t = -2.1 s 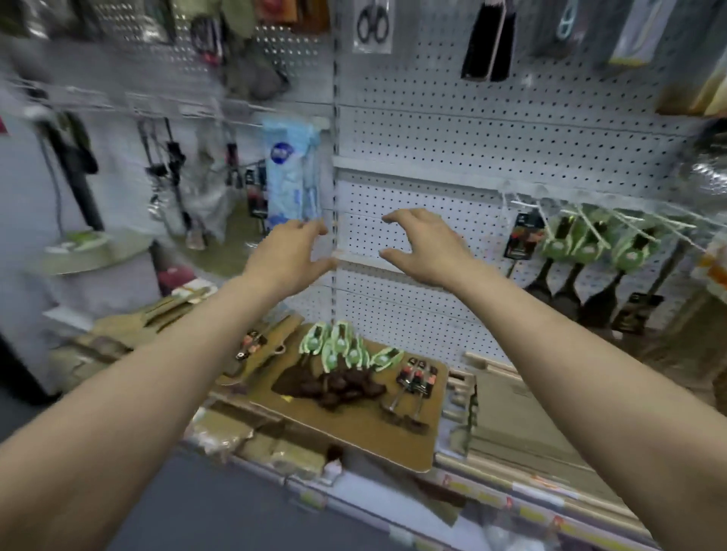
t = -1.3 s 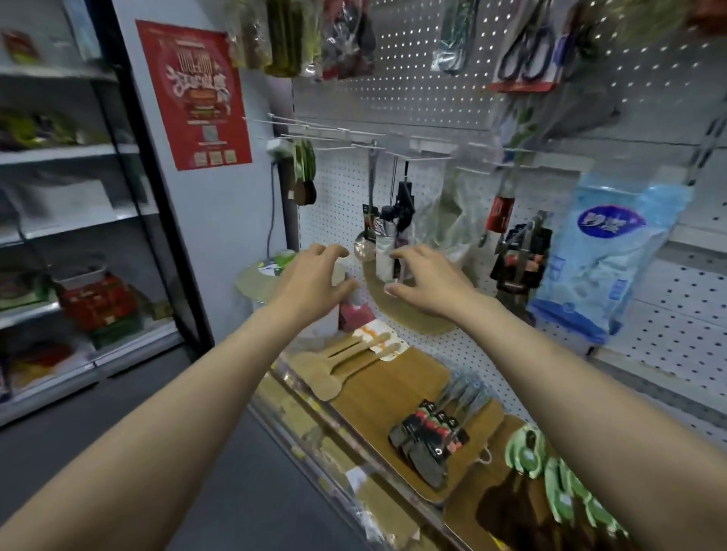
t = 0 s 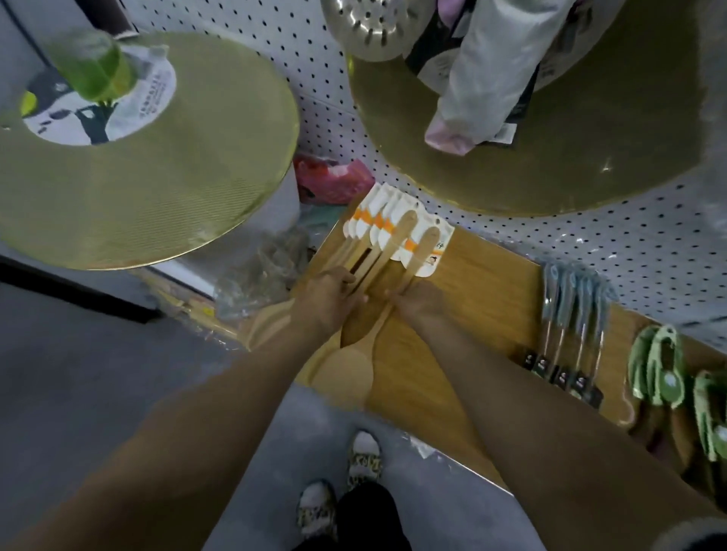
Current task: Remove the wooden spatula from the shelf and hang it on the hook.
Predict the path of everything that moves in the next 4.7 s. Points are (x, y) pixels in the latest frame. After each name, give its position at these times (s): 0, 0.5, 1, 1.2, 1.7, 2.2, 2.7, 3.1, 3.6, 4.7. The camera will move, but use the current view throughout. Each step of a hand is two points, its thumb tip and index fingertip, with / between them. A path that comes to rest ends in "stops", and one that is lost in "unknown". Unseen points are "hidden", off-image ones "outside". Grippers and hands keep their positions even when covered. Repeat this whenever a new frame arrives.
wooden spatula with white card: (381, 322) (400, 342) (456, 401) (533, 501) outside hidden hidden hidden hidden hidden
wooden spatula with white card: (354, 293) (362, 295) (384, 342) (458, 415) outside hidden hidden hidden hidden hidden
left hand: (365, 296)/(352, 281) (373, 295)/(355, 271) (399, 340)/(389, 333) (478, 422)/(463, 413) outside unknown
right hand: (383, 288)/(392, 304) (406, 312)/(414, 321) (465, 366)/(485, 379) (551, 457)/(574, 482) outside unknown

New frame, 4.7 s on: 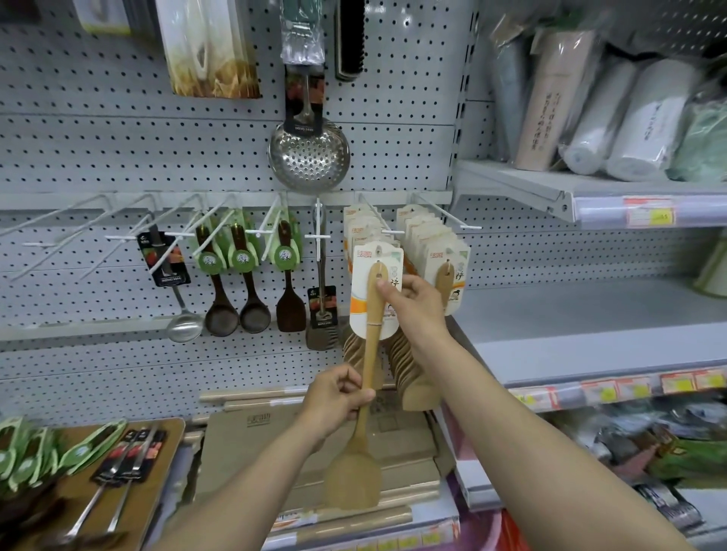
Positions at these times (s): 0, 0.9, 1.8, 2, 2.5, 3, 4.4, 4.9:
wooden spatula with white card: (368, 381) (373, 340) (374, 322) (372, 322) (368, 325) (368, 325) hidden hidden
left hand: (372, 393)/(364, 391) (376, 358)/(370, 356) (378, 348)/(373, 341) (365, 346)/(354, 328) (202, 367)/(179, 312) outside outside outside
right hand: (378, 279)/(386, 280) (378, 272)/(377, 268) (379, 272)/(379, 271) (375, 301)/(380, 300) (261, 329)/(259, 269) outside outside outside

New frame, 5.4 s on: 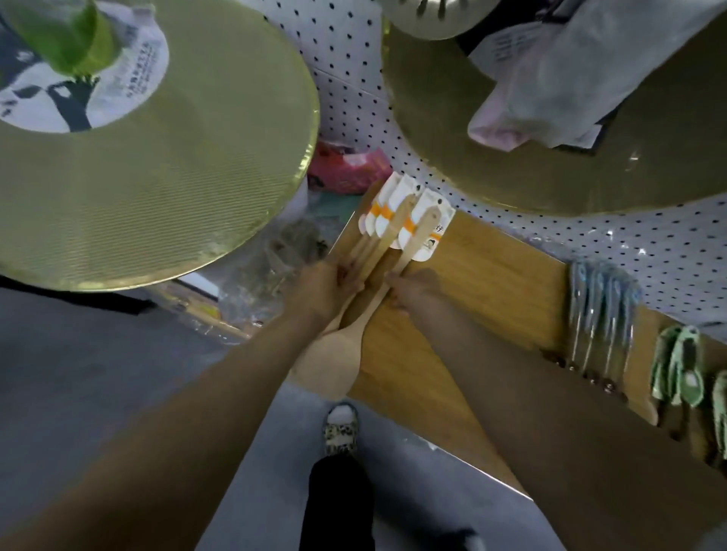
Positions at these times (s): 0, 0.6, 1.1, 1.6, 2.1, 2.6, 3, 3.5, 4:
wooden spatula with white card: (375, 301) (413, 336) (518, 423) outside hidden hidden hidden hidden outside
wooden spatula with white card: (354, 281) (354, 285) (434, 377) outside hidden hidden hidden hidden hidden
left hand: (361, 283)/(349, 277) (365, 279)/(356, 264) (438, 378)/(433, 379) outside outside unknown
right hand: (383, 272)/(390, 285) (417, 308)/(420, 317) (530, 395)/(540, 407) outside unknown

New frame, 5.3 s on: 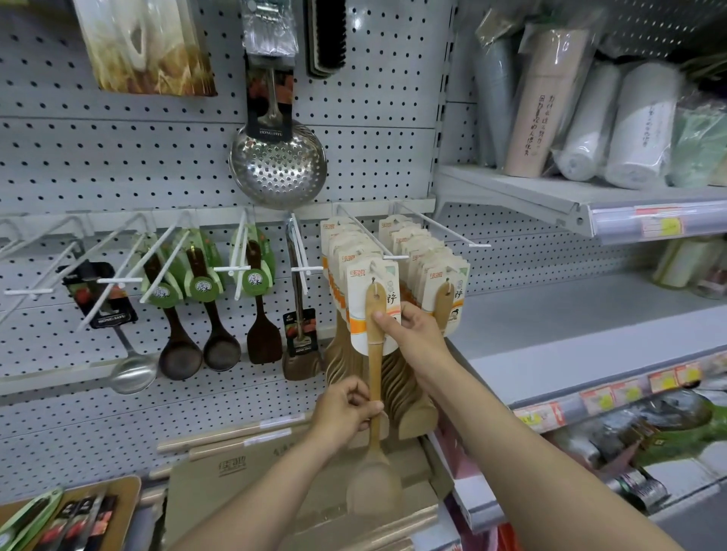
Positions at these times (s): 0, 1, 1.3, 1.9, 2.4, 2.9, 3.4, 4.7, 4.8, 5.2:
wooden spatula with white card: (375, 386) (373, 370) (367, 376) (297, 468) hidden hidden hidden hidden hidden hidden
left hand: (380, 403)/(372, 402) (379, 395)/(373, 387) (332, 407)/(319, 378) outside unknown
right hand: (375, 311)/(374, 308) (372, 316)/(373, 317) (362, 387)/(368, 376) outside unknown

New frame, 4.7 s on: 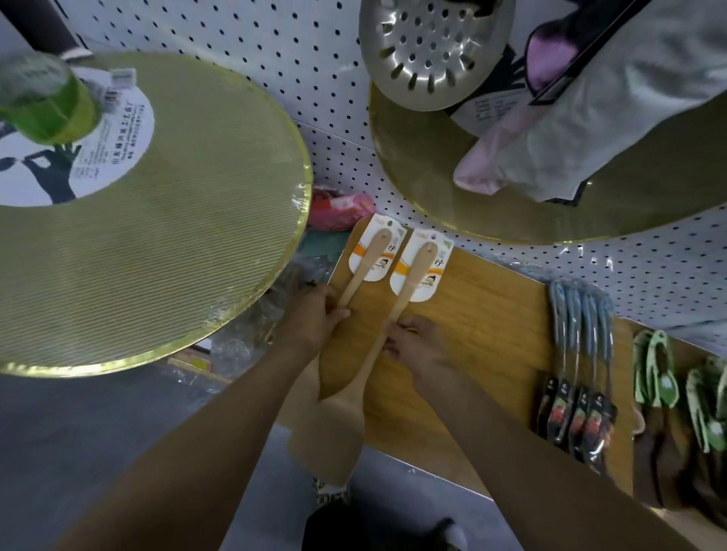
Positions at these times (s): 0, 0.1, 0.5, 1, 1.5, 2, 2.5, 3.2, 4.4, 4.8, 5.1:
wooden spatula with white card: (375, 352) (387, 358) (430, 387) outside hidden hidden outside outside hidden hidden hidden
wooden spatula with white card: (333, 316) (334, 317) (357, 346) outside hidden hidden hidden hidden hidden hidden hidden
left hand: (350, 312)/(341, 304) (355, 311)/(343, 304) (365, 344)/(360, 342) outside outside outside outside outside outside outside outside
right hand: (385, 323)/(388, 330) (394, 331)/(399, 337) (437, 358)/(447, 364) outside unknown

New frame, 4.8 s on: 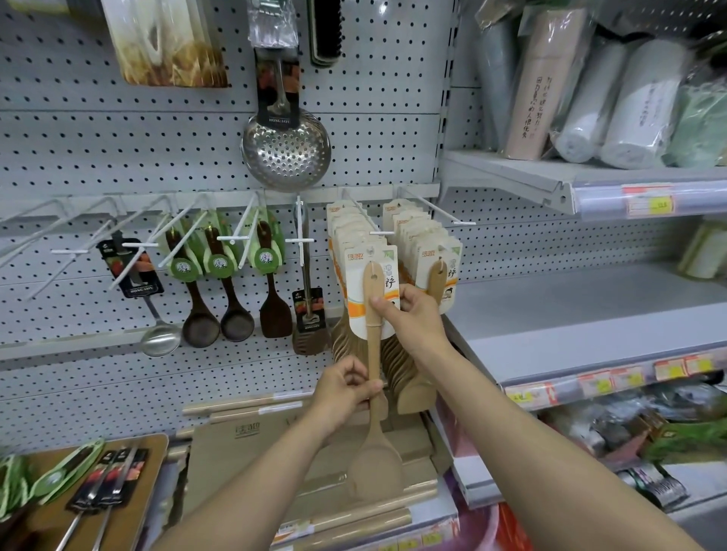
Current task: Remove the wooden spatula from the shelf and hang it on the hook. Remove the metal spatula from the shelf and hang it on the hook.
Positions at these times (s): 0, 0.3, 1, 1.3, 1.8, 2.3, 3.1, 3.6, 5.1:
wooden spatula with white card: (375, 373) (374, 372) (365, 344) (366, 342) (362, 343) (360, 346) (132, 490) hidden hidden
left hand: (380, 384)/(369, 381) (379, 386)/(369, 383) (373, 370)/(363, 367) (377, 370)/(365, 368) (375, 369)/(362, 368) (364, 378)/(354, 362) outside unknown
right hand: (372, 297)/(375, 297) (376, 302)/(379, 300) (370, 292)/(371, 290) (371, 293)/(371, 289) (371, 296)/(370, 291) (370, 311)/(375, 309) outside outside outside

